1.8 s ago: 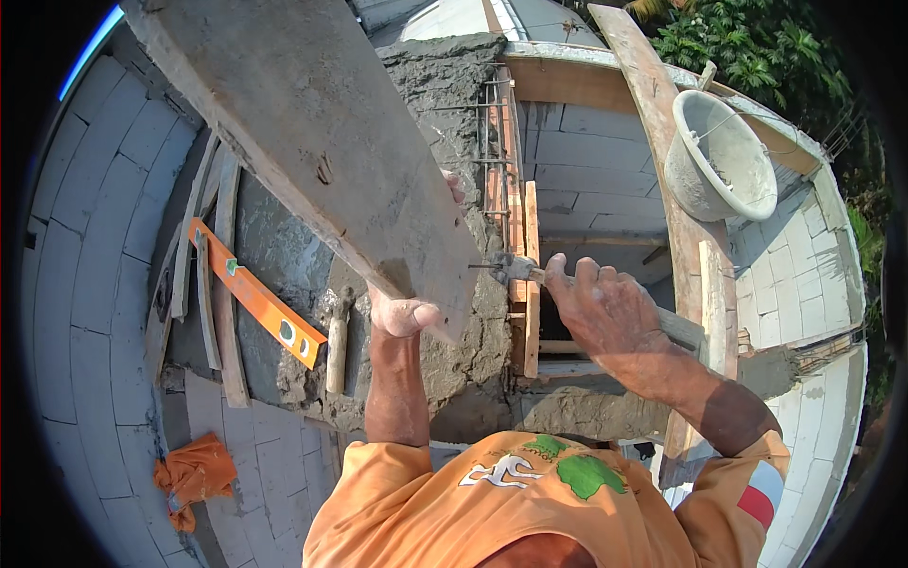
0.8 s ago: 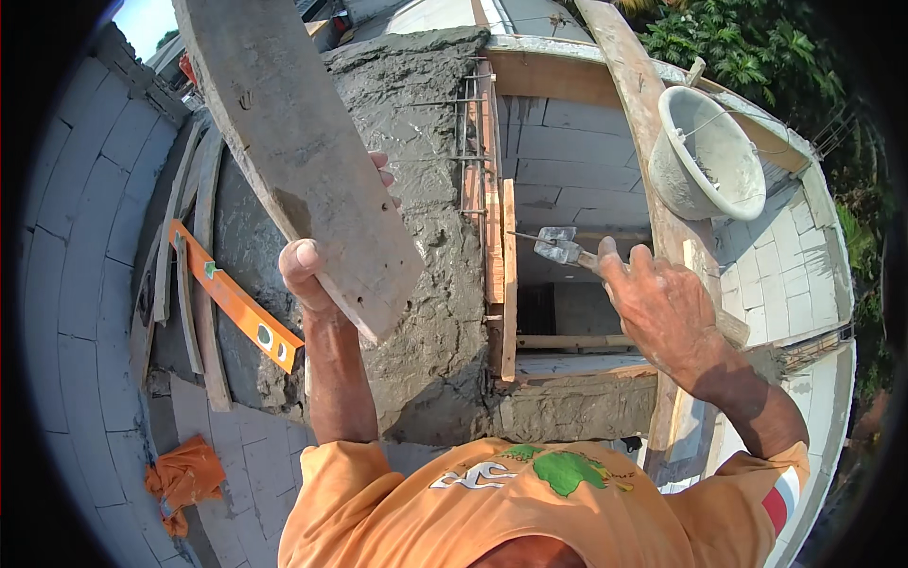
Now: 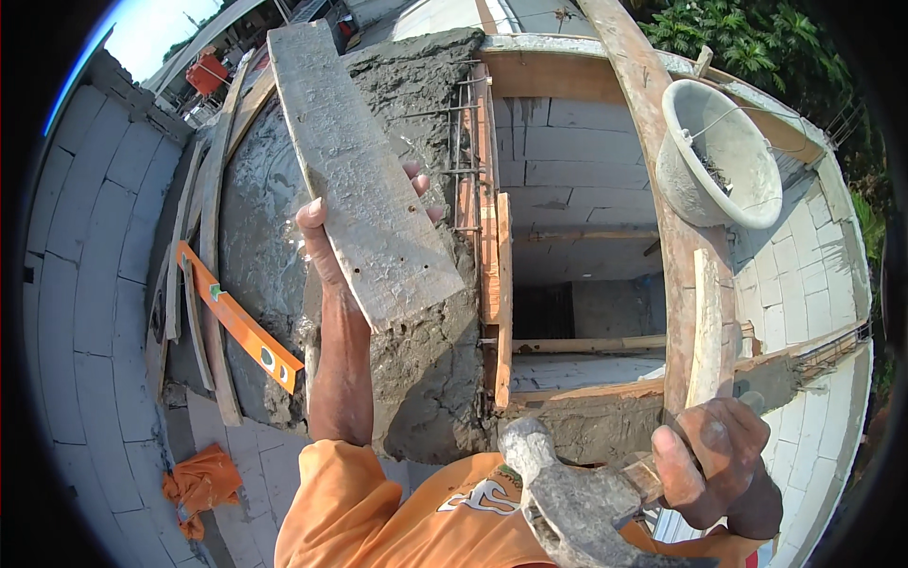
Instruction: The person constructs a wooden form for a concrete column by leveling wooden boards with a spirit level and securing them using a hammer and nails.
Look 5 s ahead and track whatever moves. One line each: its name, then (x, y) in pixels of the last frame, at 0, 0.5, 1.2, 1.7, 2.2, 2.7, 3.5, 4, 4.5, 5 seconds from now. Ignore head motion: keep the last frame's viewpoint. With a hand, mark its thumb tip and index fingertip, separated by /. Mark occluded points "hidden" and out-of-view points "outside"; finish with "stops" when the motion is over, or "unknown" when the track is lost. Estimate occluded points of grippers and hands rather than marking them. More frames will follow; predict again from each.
short grey wooden board: (362, 185) (389, 175) (478, 109) (494, 128) (490, 140) (493, 145) (490, 139) (480, 139) stops
claw hammer with wooden handle: (624, 490) (594, 384) (562, 195) (520, 201) (511, 206) (510, 205) (509, 201) (500, 200) stops
metal nail: hidden hidden (564, 516) (564, 516) (564, 516) (564, 516) (564, 516) (530, 394) (491, 271) (460, 185)
left hand: (317, 202)/(382, 148) (350, 191)/(413, 146) (472, 97)/(498, 102) (497, 116)/(498, 124) (495, 134)/(491, 128) (497, 131)/(491, 120) (492, 134)/(473, 110) (677, 306)/(688, 294) (689, 300)/(697, 295) (518, 168)/(521, 159)
right hand: (675, 444)/(660, 435) (638, 387)/(626, 352) (545, 191)/(550, 197) (506, 189)/(505, 191) (496, 204)/(499, 202) (496, 201)/(500, 199) (494, 201)/(501, 198) (484, 202)/(497, 200) stops

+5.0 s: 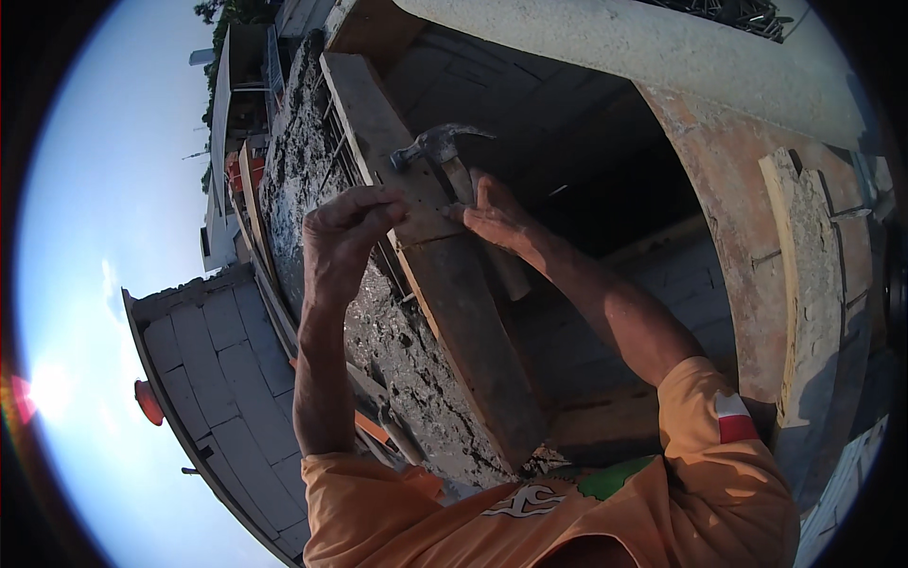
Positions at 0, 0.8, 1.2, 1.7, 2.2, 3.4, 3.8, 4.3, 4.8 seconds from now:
short grey wooden board: (386, 149) (373, 129) (374, 129) (377, 131) (379, 136) (379, 130) stops
claw hammer with wooden handle: (461, 185) (459, 183) (459, 181) (472, 177) (525, 177) (543, 184) (528, 192) (526, 195) (526, 205)
left hand: (392, 208)/(394, 185) (443, 192)/(441, 183) (448, 195)/(450, 187) (447, 190)/(443, 185) (451, 185)/(446, 178) stops
right hand: (444, 207)/(464, 187) (447, 208)/(446, 189) (453, 206)/(457, 187) (469, 195)/(473, 176) (499, 182)/(525, 168) (516, 197)/(543, 185) (509, 208)/(535, 192) (507, 204)/(531, 193) (507, 213)/(533, 197)

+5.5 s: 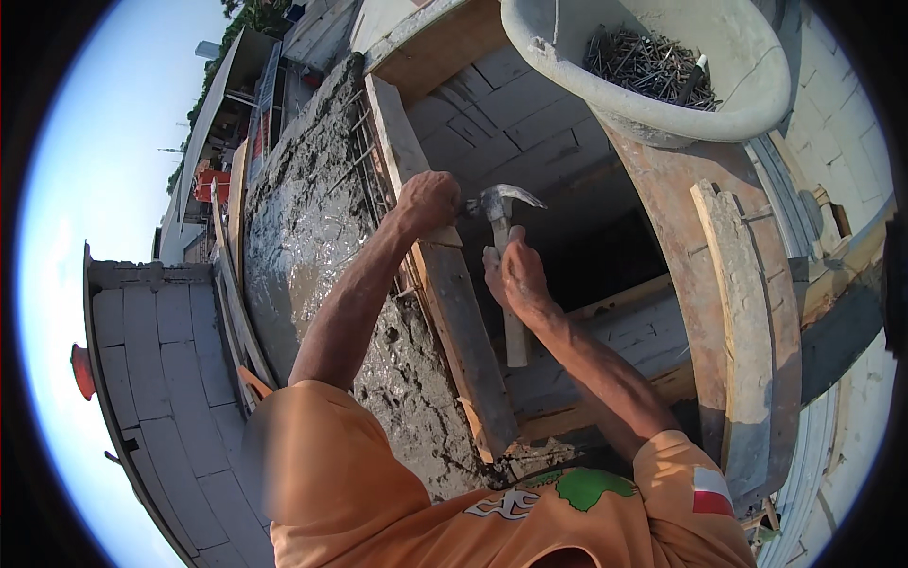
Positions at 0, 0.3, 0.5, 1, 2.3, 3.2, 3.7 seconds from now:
claw hammer with wooden handle: (504, 244) (542, 217) (508, 240) (514, 226) (494, 272) (550, 207) (566, 201)
left hand: (448, 220)/(450, 209) (445, 218)/(440, 197) (447, 217)/(441, 192) (445, 216)/(439, 194) (457, 189)/(456, 165) (415, 178)/(392, 170) (415, 179)/(396, 171)
right hand: (495, 240)/(515, 235) (508, 222)/(532, 221) (498, 238)/(519, 233) (496, 232)/(518, 227) (475, 271)/(494, 272) (522, 206)/(541, 213) (526, 203)/(545, 214)

